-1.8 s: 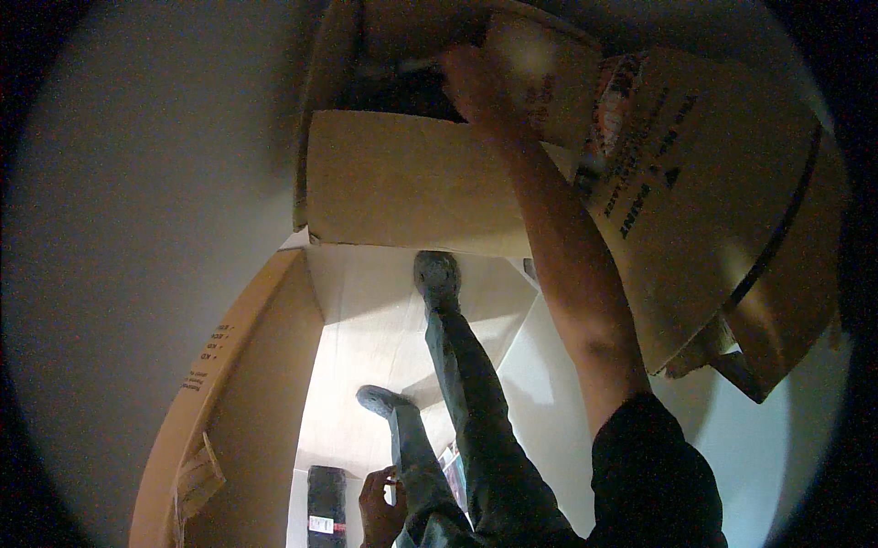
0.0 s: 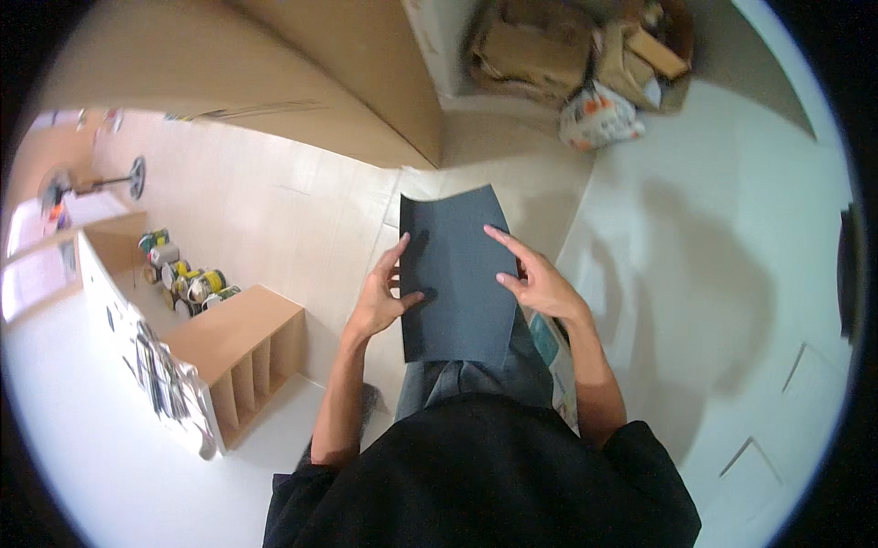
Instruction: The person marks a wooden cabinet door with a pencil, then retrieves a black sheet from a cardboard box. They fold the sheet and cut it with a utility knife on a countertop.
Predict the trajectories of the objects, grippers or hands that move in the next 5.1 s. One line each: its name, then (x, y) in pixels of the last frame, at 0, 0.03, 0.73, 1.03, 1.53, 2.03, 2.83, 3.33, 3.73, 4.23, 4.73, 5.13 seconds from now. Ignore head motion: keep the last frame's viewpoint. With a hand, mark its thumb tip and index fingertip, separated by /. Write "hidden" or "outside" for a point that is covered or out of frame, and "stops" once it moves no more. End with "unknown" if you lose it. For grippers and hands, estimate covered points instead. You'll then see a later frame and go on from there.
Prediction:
black sandpaper sheet: (457, 278) (452, 284) (310, 351) (268, 361) (189, 351) (124, 249) (101, 117) (114, 77) (113, 54) (111, 60) (85, 127) (76, 160)
left hand: (420, 292)/(407, 238) (417, 292)/(401, 244) (298, 378)/(269, 362) (264, 386)/(241, 370) (188, 368)/(177, 355) (130, 293)/(124, 285) (97, 142)/(97, 136) (107, 79)/(110, 77) (104, 58)/(107, 61) (103, 62)/(104, 63) (83, 129)/(84, 132) (73, 163)/(76, 163)
right hand: (499, 280)/(488, 234) (494, 282)/(482, 237) (310, 280)/(272, 268) (260, 294)/(238, 281) (176, 302)/(161, 289) (126, 216)/(115, 211) (125, 76)/(124, 76) (137, 37)/(140, 33) (131, 27)/(138, 23) (129, 34)/(134, 32) (84, 123)/(86, 122) (76, 158)/(79, 159)

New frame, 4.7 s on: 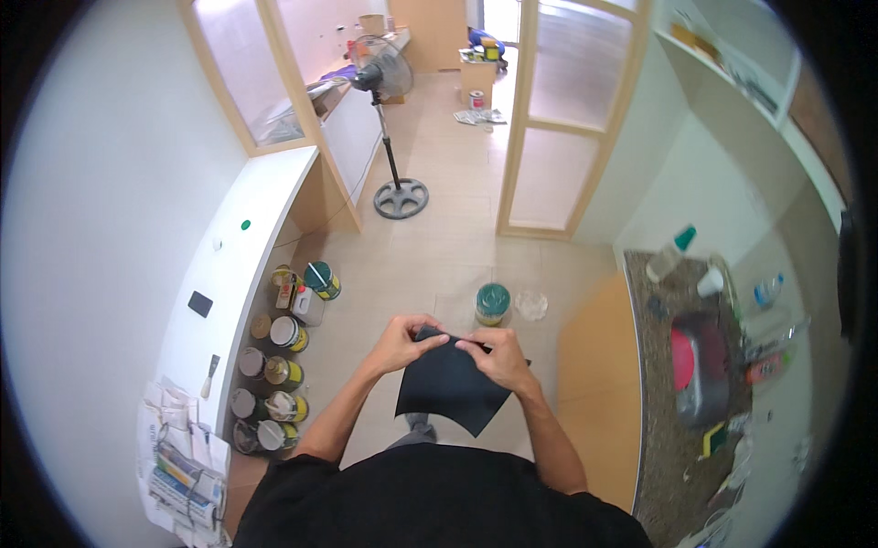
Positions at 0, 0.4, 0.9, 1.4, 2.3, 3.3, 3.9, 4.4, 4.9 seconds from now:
black sandpaper sheet: (450, 384) (383, 311) (397, 198) (421, 129) (458, 91) (486, 56) (497, 49) (508, 50) (527, 48)
left hand: (447, 338)/(442, 334) (377, 270)/(379, 269) (385, 172)/(384, 174) (415, 113)/(414, 116) (454, 84)/(452, 85) (485, 51)/(484, 52) (500, 47)/(501, 48) (515, 47)/(516, 48) (531, 47)/(532, 48)
right hand: (460, 343)/(463, 336) (388, 276)/(388, 273) (391, 173)/(389, 173) (426, 120)/(424, 120) (456, 85)/(455, 85) (494, 53)/(493, 53) (508, 47)/(509, 47) (518, 47)/(518, 48) (535, 48)/(536, 50)

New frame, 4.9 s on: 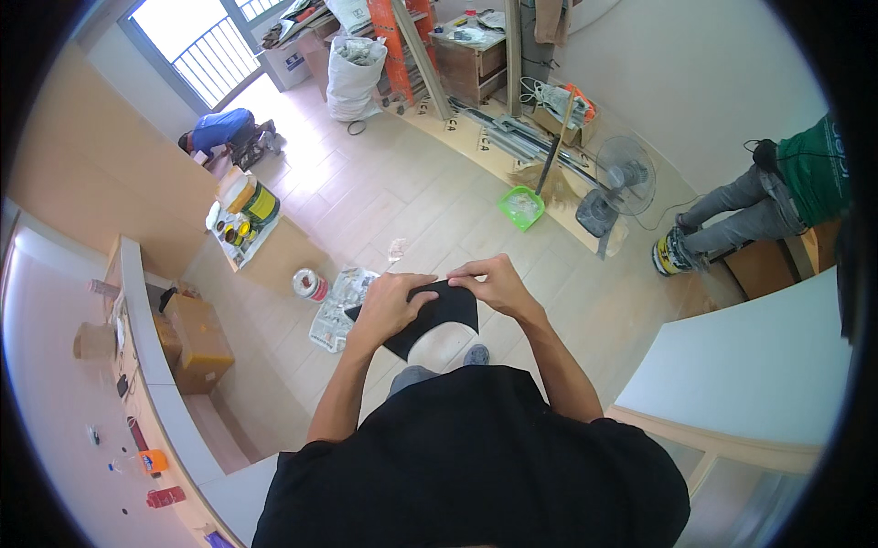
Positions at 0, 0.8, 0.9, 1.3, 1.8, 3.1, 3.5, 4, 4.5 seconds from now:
black sandpaper sheet: (431, 311) (334, 405) (317, 421) (261, 465) (232, 475) (130, 386) (118, 386) (106, 380) (110, 382)
left hand: (434, 292)/(435, 284) (318, 384)/(320, 381) (301, 404)/(302, 401) (256, 463)/(256, 461) (228, 477)/(228, 474) (130, 390)/(129, 386) (119, 390)/(117, 387) (108, 386)/(105, 383) (112, 388)/(109, 388)
right hand: (453, 283)/(451, 277) (332, 371)/(317, 364) (308, 393)/(296, 386) (255, 453)/(251, 448) (217, 458)/(211, 459) (126, 379)/(127, 381) (113, 379)/(113, 383) stops

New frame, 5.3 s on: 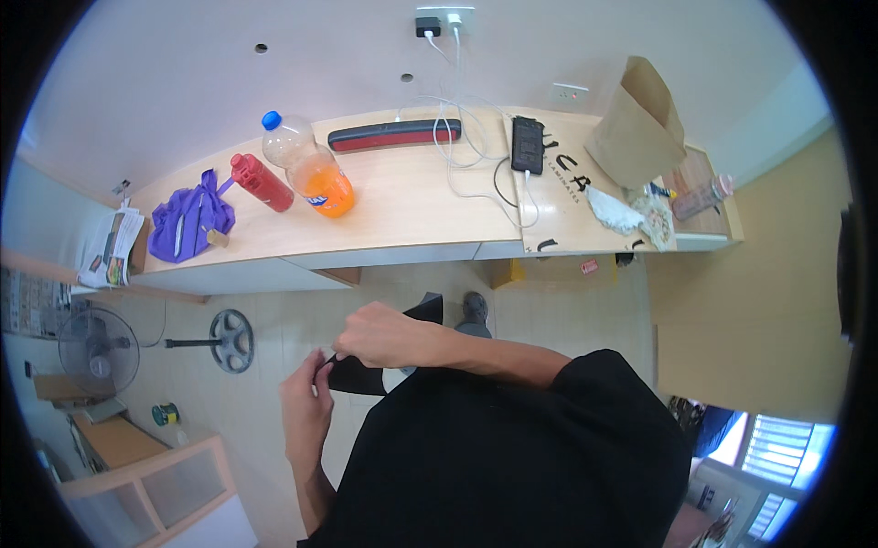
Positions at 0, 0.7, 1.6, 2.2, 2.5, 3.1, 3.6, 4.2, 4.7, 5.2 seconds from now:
black sandpaper sheet: (368, 373) (392, 292) (403, 233) (395, 210) (382, 197) (383, 203) (383, 199) (381, 198) (379, 197) (384, 209)
left hand: (324, 367)/(327, 354) (342, 276)/(345, 260) (353, 220)/(353, 204) (362, 184)/(365, 172) (359, 178)/(364, 168) (356, 179)/(360, 168) (356, 177)/(362, 168) (360, 178)/(364, 169) (352, 183)/(357, 171) (354, 188)/(357, 178)
right hand: (353, 352)/(347, 350) (376, 265)/(377, 262) (392, 199)/(389, 202) (387, 179)/(381, 175) (379, 172)/(375, 168) (377, 171)/(376, 169) (378, 171)/(378, 168) (378, 176)/(377, 174) stops

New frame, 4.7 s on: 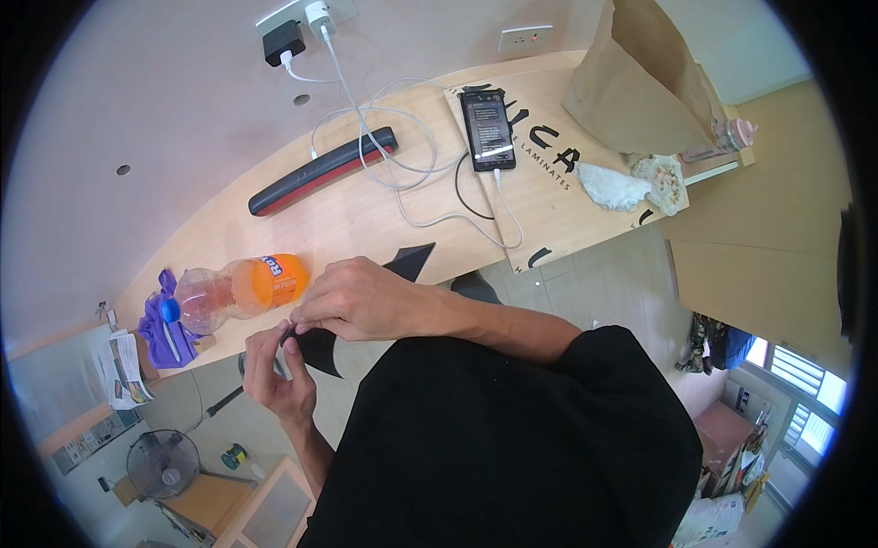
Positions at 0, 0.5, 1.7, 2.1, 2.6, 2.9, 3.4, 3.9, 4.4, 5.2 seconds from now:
black sandpaper sheet: (322, 348) (334, 356) (323, 337) (324, 343) (317, 352) (330, 397) (288, 436) (301, 495) (298, 497) (208, 468)
silver utility knife: hidden hidden (171, 343) (171, 343) (171, 343) (171, 343) (171, 343) (171, 343) (171, 343) (182, 325)
left hand: (287, 334)/(284, 324) (293, 334)/(289, 326) (294, 337)/(290, 323) (291, 337)/(285, 326) (287, 374)/(281, 365) (318, 403)/(310, 401) (302, 451)/(293, 451) (301, 493)/(295, 498) (288, 496)/(288, 500) (200, 485)/(198, 483)
right hand: (307, 332)/(304, 320) (315, 333)/(311, 325) (321, 320)/(311, 317) (329, 316)/(314, 293) (339, 284)/(328, 289) (323, 367)/(314, 374) (293, 422)/(291, 438) (291, 487)/(287, 487) (274, 489)/(271, 486) (184, 334)/(177, 304)

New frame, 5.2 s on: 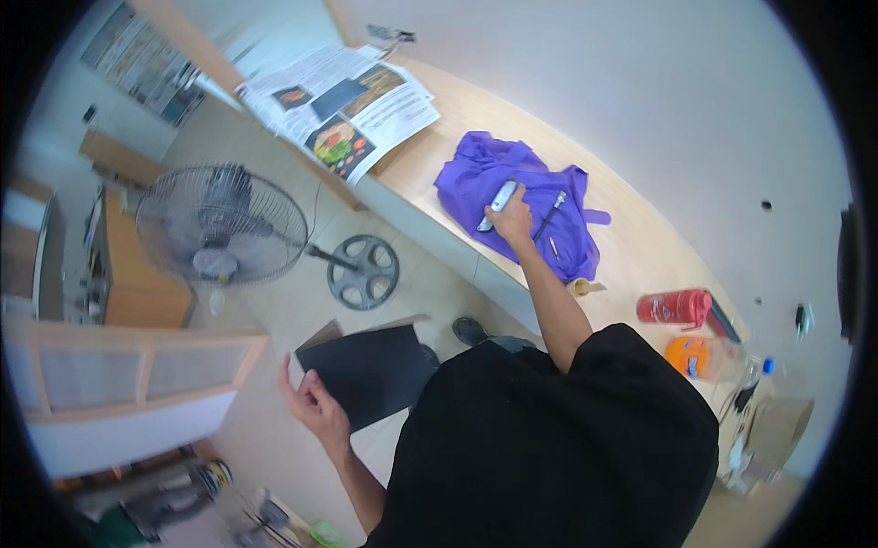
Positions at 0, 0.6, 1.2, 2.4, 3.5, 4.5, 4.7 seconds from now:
black sandpaper sheet: (368, 373) (383, 271) (497, 199) (505, 196) (513, 192) (519, 182) (519, 183)
silver utility knife: (499, 203) (543, 235) (574, 170) (593, 173) (562, 260) (538, 218) (537, 217)
left hand: (306, 369)/(297, 357) (340, 212)/(357, 209) (462, 187)/(470, 166) (484, 201)/(524, 191) (521, 185)/(540, 174) (508, 198)/(529, 182) (510, 201)/(531, 183)
right hand: (487, 209)/(522, 187) (535, 235)/(533, 234) (549, 160)/(547, 168) (575, 174)/(586, 190) (551, 271)/(567, 258) (533, 235)/(546, 213) (532, 234)/(546, 214)

